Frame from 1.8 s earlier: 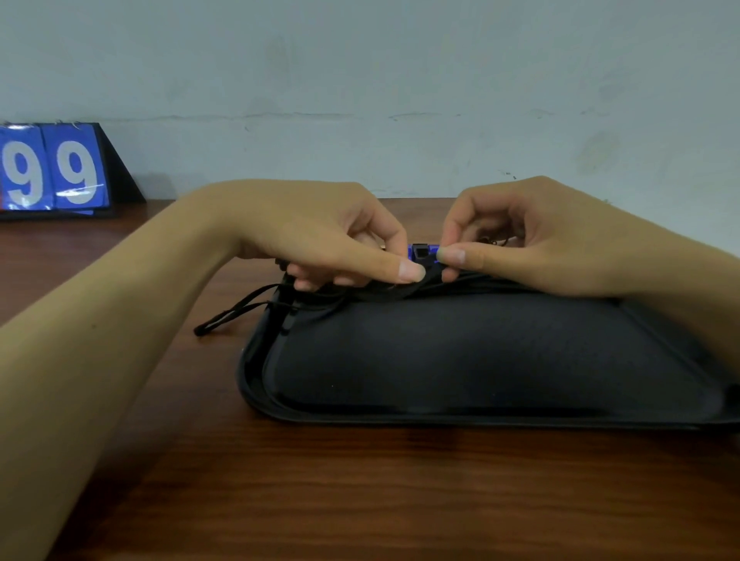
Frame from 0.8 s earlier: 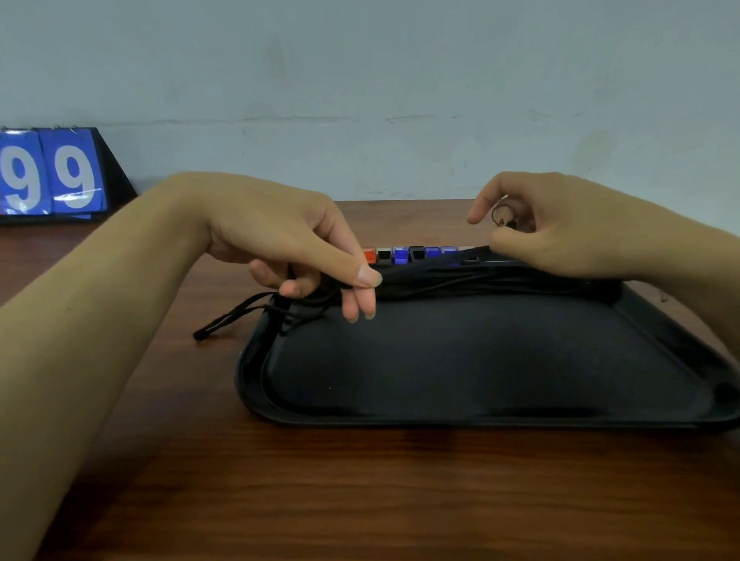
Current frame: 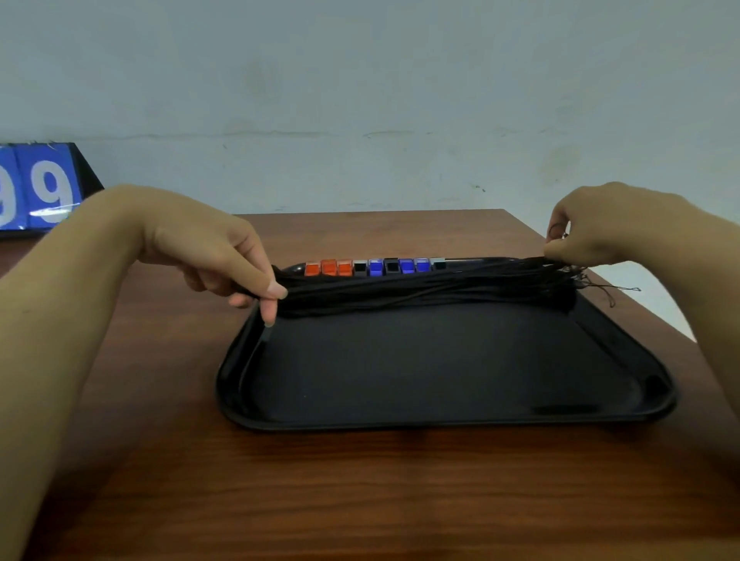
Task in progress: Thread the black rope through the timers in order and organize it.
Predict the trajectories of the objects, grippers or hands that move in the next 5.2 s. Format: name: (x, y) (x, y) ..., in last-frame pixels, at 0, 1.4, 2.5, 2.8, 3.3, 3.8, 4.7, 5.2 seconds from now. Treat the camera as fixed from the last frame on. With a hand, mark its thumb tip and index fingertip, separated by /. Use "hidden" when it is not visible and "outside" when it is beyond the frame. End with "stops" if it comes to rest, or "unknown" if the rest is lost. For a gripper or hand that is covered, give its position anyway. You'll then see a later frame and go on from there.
black lanyard rope: hidden hidden hidden hidden outside outside (22, 394) (191, 391)
left hand: (282, 299)/(264, 327) (274, 288)/(248, 303) (309, 266)/(289, 287) (321, 259)/(302, 280) (190, 280)/(170, 308) outside outside (178, 320)/(177, 342)
right hand: (550, 252)/(557, 252) (550, 257)/(557, 269) (471, 254)/(477, 257) (449, 262)/(454, 270) (321, 263)/(356, 294) outside outside (299, 263)/(314, 265)

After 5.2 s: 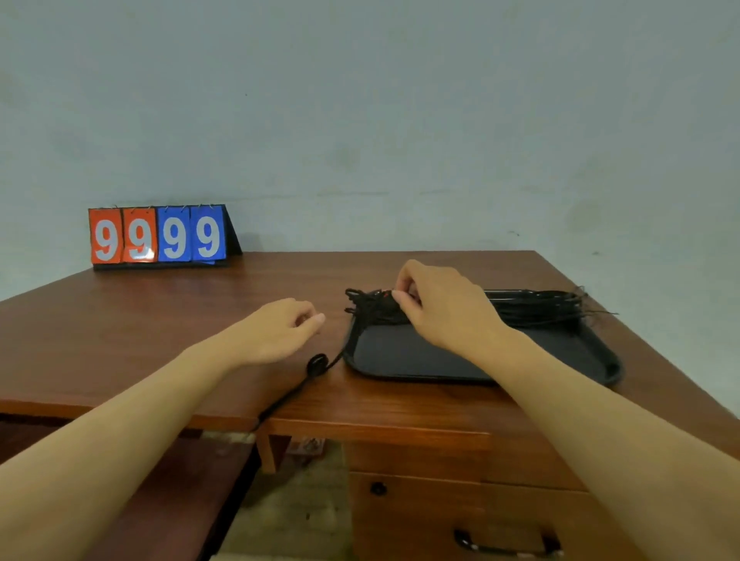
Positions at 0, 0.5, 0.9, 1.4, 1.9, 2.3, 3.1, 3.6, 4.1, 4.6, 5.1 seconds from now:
black lanyard rope: (320, 363) (455, 329) (507, 287) (450, 267) (414, 300) (428, 314) (454, 289) (439, 282) (440, 300) (454, 310) (449, 311)
left hand: (327, 317)/(320, 331) (499, 300)/(479, 324) (503, 209)/(499, 233) (400, 243)/(397, 265) (356, 269)/(356, 287) (389, 284)/(385, 271) (453, 284)/(433, 308) (357, 286)/(345, 306) (344, 304)/(339, 327) (349, 307)/(342, 325) (353, 306)/(344, 325)
right hand: (395, 289)/(401, 290) (524, 238)/(520, 245) (515, 224)/(491, 248) (506, 269)/(506, 289) (511, 271)/(483, 273) (501, 279)/(479, 264) (501, 280)/(495, 287) (527, 268)/(525, 277) (547, 280)/(549, 285) (557, 288)/(561, 288) (561, 291)/(558, 290)

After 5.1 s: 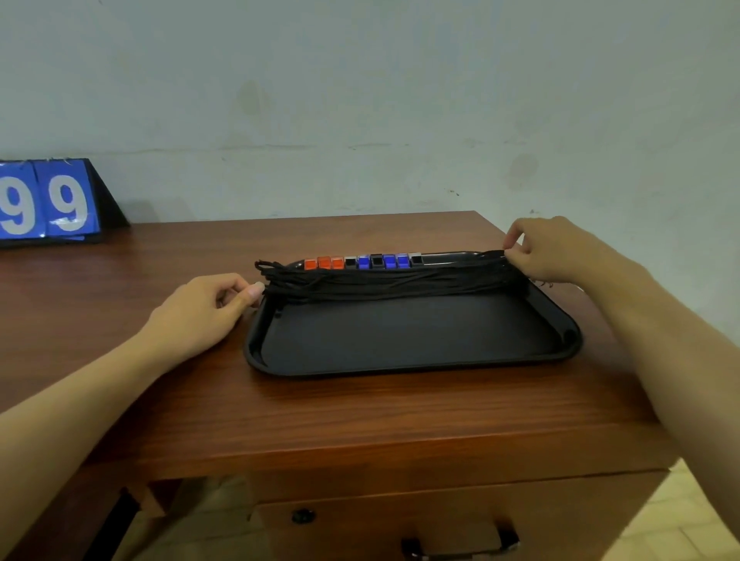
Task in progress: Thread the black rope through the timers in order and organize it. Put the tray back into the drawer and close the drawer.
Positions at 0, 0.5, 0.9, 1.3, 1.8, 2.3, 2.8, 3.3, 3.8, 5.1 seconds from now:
black plastic tray with whistles and ropes: (407, 312) (407, 312) (407, 312) (407, 312) (407, 312) (378, 312) (139, 365) outside outside outside
left hand: (261, 282)/(254, 308) (264, 276)/(250, 307) (260, 272)/(236, 320) (273, 282)/(223, 327) (276, 305)/(249, 343) (224, 321)/(212, 355) outside unknown
right hand: (510, 249)/(506, 248) (506, 237)/(496, 242) (489, 241)/(478, 245) (476, 235)/(479, 245) (540, 288)/(547, 289) (523, 293)/(530, 309) (356, 316)/(361, 362) outside outside outside

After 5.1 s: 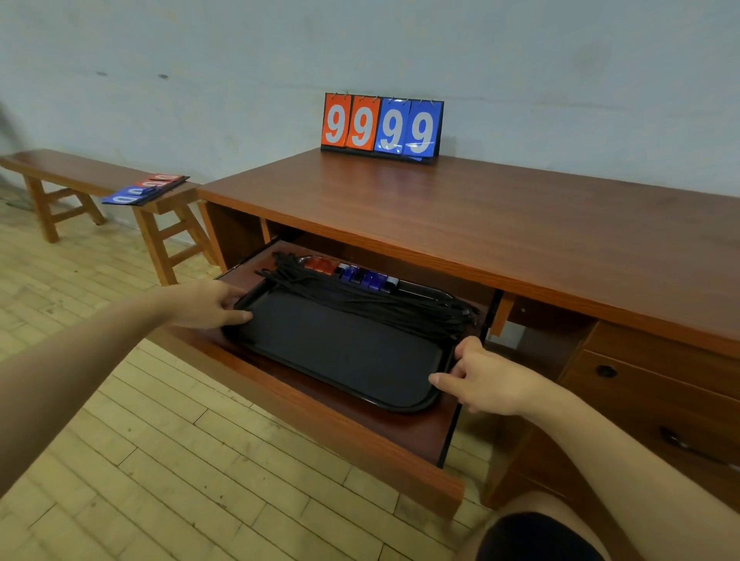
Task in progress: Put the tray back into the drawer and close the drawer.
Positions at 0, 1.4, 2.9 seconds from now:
black plastic tray with whistles and ropes: (349, 331) (353, 321) (412, 288)
wide wooden desk drawer: (330, 370) (332, 349) (372, 298)
left hand: (253, 317)/(252, 298) (277, 373)/(279, 338) (364, 315)/(375, 231)
right hand: (427, 372)/(455, 350) (429, 364)/(458, 340) (478, 356)/(499, 264)

